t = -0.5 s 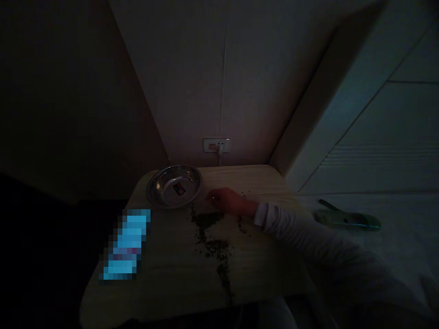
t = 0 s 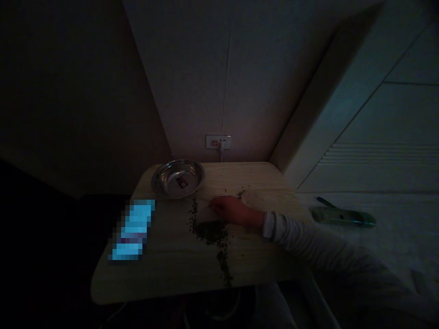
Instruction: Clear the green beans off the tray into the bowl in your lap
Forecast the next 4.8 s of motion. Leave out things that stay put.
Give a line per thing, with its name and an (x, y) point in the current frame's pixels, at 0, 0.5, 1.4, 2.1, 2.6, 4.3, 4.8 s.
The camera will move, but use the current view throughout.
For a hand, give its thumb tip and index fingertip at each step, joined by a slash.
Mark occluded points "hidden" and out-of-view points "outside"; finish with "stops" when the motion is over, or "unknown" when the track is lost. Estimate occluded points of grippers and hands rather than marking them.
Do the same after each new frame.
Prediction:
translucent plastic lid: (208, 214) (209, 218) (214, 228) (169, 206) (174, 218) (227, 277) (235, 227)
large white-rimmed bowl: hidden (224, 306) hidden (220, 284) (222, 285) (226, 282) (228, 284)
pile of green mung beans: (213, 235) (214, 239) (214, 245) (211, 247) (211, 247) (230, 248) (231, 241)
right hand: (212, 209)/(207, 210) (217, 215)/(210, 215) (225, 237)/(219, 232) (174, 207)/(173, 204) (182, 215)/(176, 212) (241, 281)/(228, 279) (243, 236)/(234, 228)

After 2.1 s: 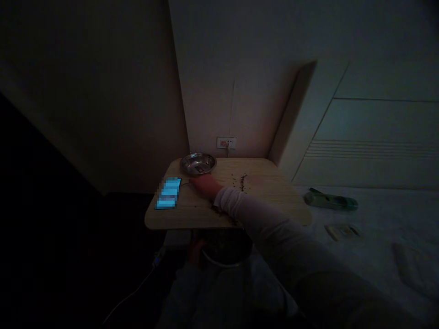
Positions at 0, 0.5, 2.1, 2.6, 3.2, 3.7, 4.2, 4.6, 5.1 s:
translucent plastic lid: (189, 185) (193, 194) (233, 229) (239, 201) (230, 221) (233, 217) (226, 192) (226, 208) (229, 231)
pile of green mung beans: (219, 209) (219, 209) (235, 207) (236, 210) (229, 217) (226, 206) (227, 203) (226, 218) (230, 246)
left hand: (205, 240)/(206, 233) (207, 239)/(208, 229) (213, 235)/(212, 234) (214, 236)/(213, 233) (214, 236)/(214, 233) (214, 236)/(215, 234) (211, 238)/(211, 231) stops
right hand: (193, 184)/(192, 184) (199, 191)/(194, 190) (243, 231)/(234, 232) (245, 206)/(238, 202) (240, 233)/(231, 226) (243, 218)/(237, 213) (233, 196)/(230, 193) (234, 213)/(229, 209) (236, 237)/(230, 233)

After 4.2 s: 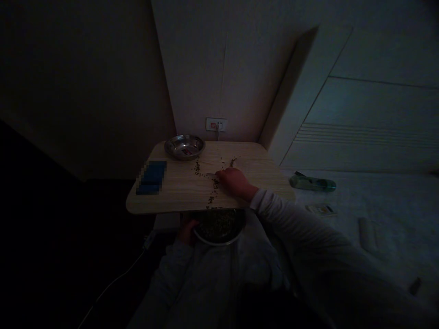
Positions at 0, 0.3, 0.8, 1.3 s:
translucent plastic lid: (214, 176) (214, 191) (216, 213) (272, 190)
pile of green mung beans: (215, 187) (214, 201) (217, 227) (223, 228)
right hand: (221, 179)/(218, 178) (222, 196)/(217, 193) (223, 218)/(217, 215) (275, 185)/(271, 186)

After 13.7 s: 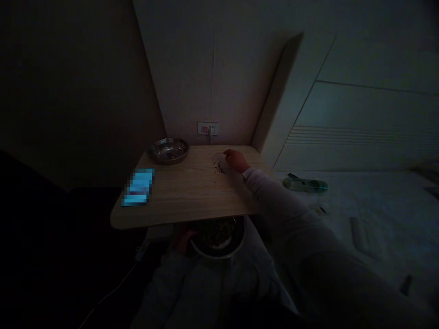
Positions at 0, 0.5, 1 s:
translucent plastic lid: (222, 161) (213, 164) (218, 170)
right hand: (228, 157)/(222, 155) (220, 163)/(215, 162) (226, 168)/(220, 166)

